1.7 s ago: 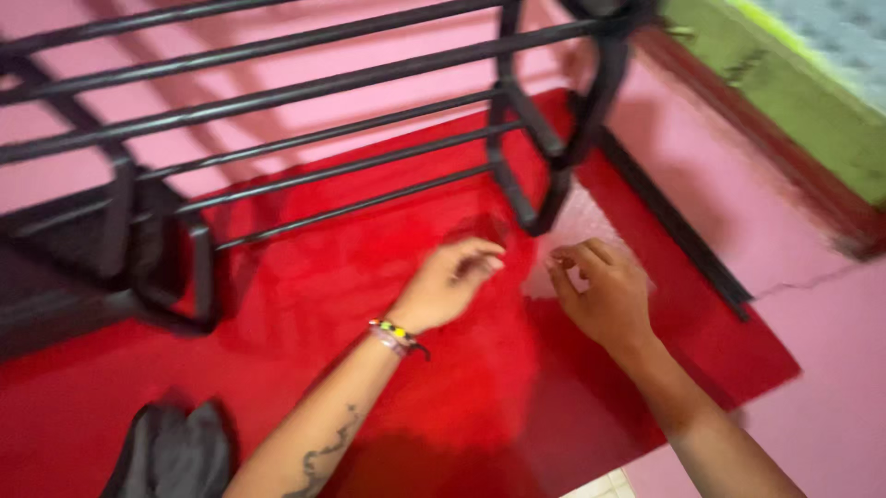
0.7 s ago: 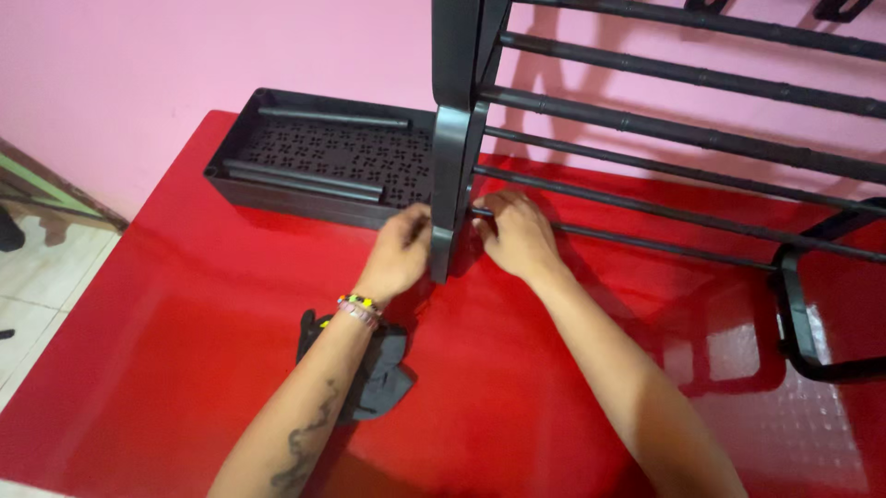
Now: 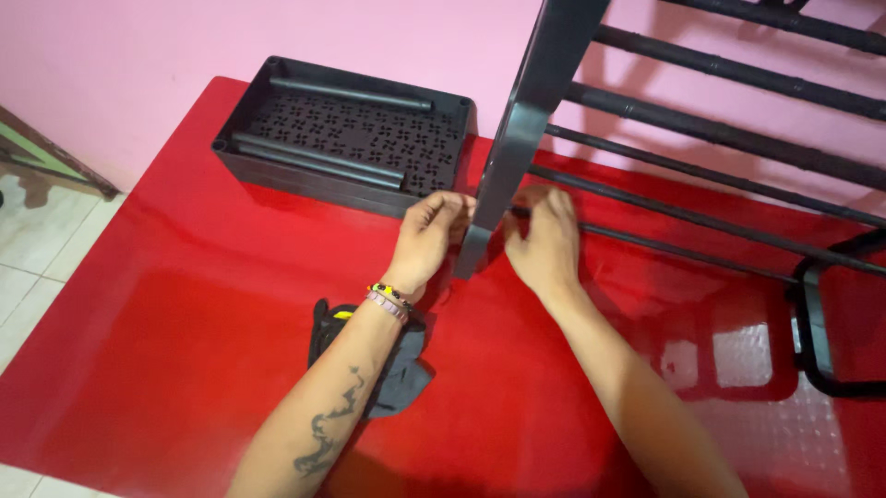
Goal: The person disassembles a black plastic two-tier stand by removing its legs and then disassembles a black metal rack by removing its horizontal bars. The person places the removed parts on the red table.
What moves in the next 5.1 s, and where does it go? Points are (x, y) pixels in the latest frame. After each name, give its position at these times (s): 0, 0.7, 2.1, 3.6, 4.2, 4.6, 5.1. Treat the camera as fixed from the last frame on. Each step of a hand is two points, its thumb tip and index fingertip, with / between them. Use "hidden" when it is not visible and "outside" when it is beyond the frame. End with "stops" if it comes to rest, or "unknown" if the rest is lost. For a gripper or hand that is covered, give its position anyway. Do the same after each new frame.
colorful beaded bracelet: (390, 292) (390, 361) (413, 409) (193, 122) (204, 114) stops
silver link bracelet: (386, 304) (403, 320) (310, 442) (198, 216) (226, 198) (186, 245) (173, 318)
left hand: (456, 199)/(472, 207) (408, 208)/(423, 212) (466, 431)/(493, 418) (229, 139)/(231, 153) (225, 99)/(235, 92) (220, 163)/(222, 152) (276, 285)/(273, 240)
right hand: (512, 216)/(518, 200) (424, 357)/(428, 344) (489, 414)/(497, 427) (240, 112)/(240, 97) (181, 190)/(180, 176) (214, 231)/(219, 223) (218, 310)/(152, 304)

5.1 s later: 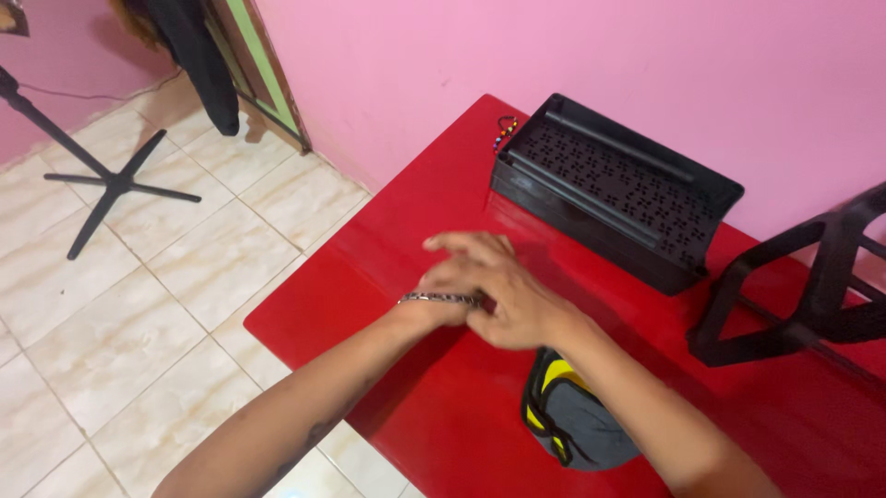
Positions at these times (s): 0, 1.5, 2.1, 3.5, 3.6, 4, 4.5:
silver link bracelet: (440, 297) (492, 328) (493, 293) (477, 247) (485, 206) (483, 148) (499, 128)
left hand: (493, 295)/(512, 255) (557, 433)/(597, 451) (522, 327)/(547, 343) (481, 230)/(483, 272) (482, 200)/(494, 235) (498, 150)/(497, 175) (489, 131)/(487, 126)
right hand: (473, 305)/(434, 280) (546, 305)/(547, 323) (516, 324)/(520, 286) (482, 234)/(483, 224) (489, 195)/(488, 183) (497, 130)/(499, 134) (508, 122)/(509, 83)

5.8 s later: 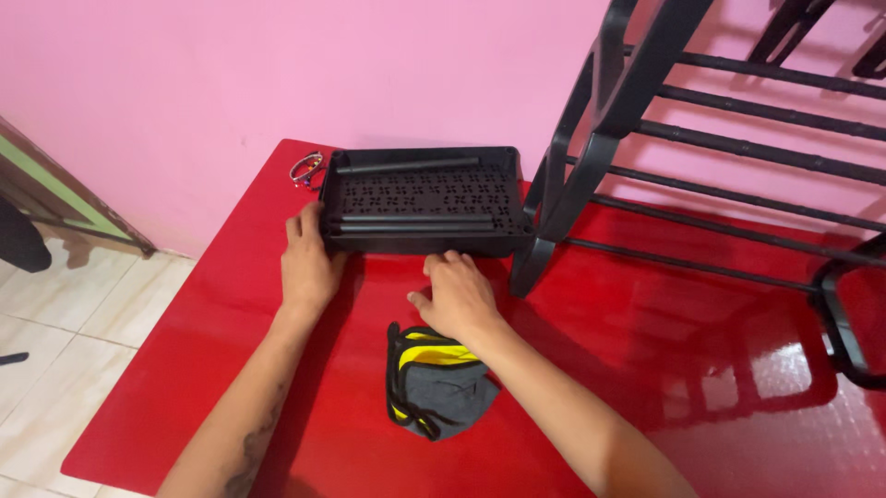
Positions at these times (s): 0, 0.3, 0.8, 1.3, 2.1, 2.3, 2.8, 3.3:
black perforated plastic tray: (425, 199) (422, 193) (386, 189) (375, 189) (385, 195) (384, 194) (365, 198) (371, 191)
left hand: (347, 246)/(323, 207) (334, 239)/(325, 195) (324, 227)/(308, 173) (321, 222)/(306, 196) (336, 259)/(313, 209) (333, 250)/(315, 211) (299, 244)/(282, 203) (300, 230)/(278, 188)
right hand: (411, 296)/(429, 269) (430, 267)/(457, 247) (471, 246)/(481, 223) (477, 244)/(479, 232) (499, 237)/(501, 221) (494, 235)/(497, 221) (472, 240)/(472, 230) (475, 244)/(475, 228)

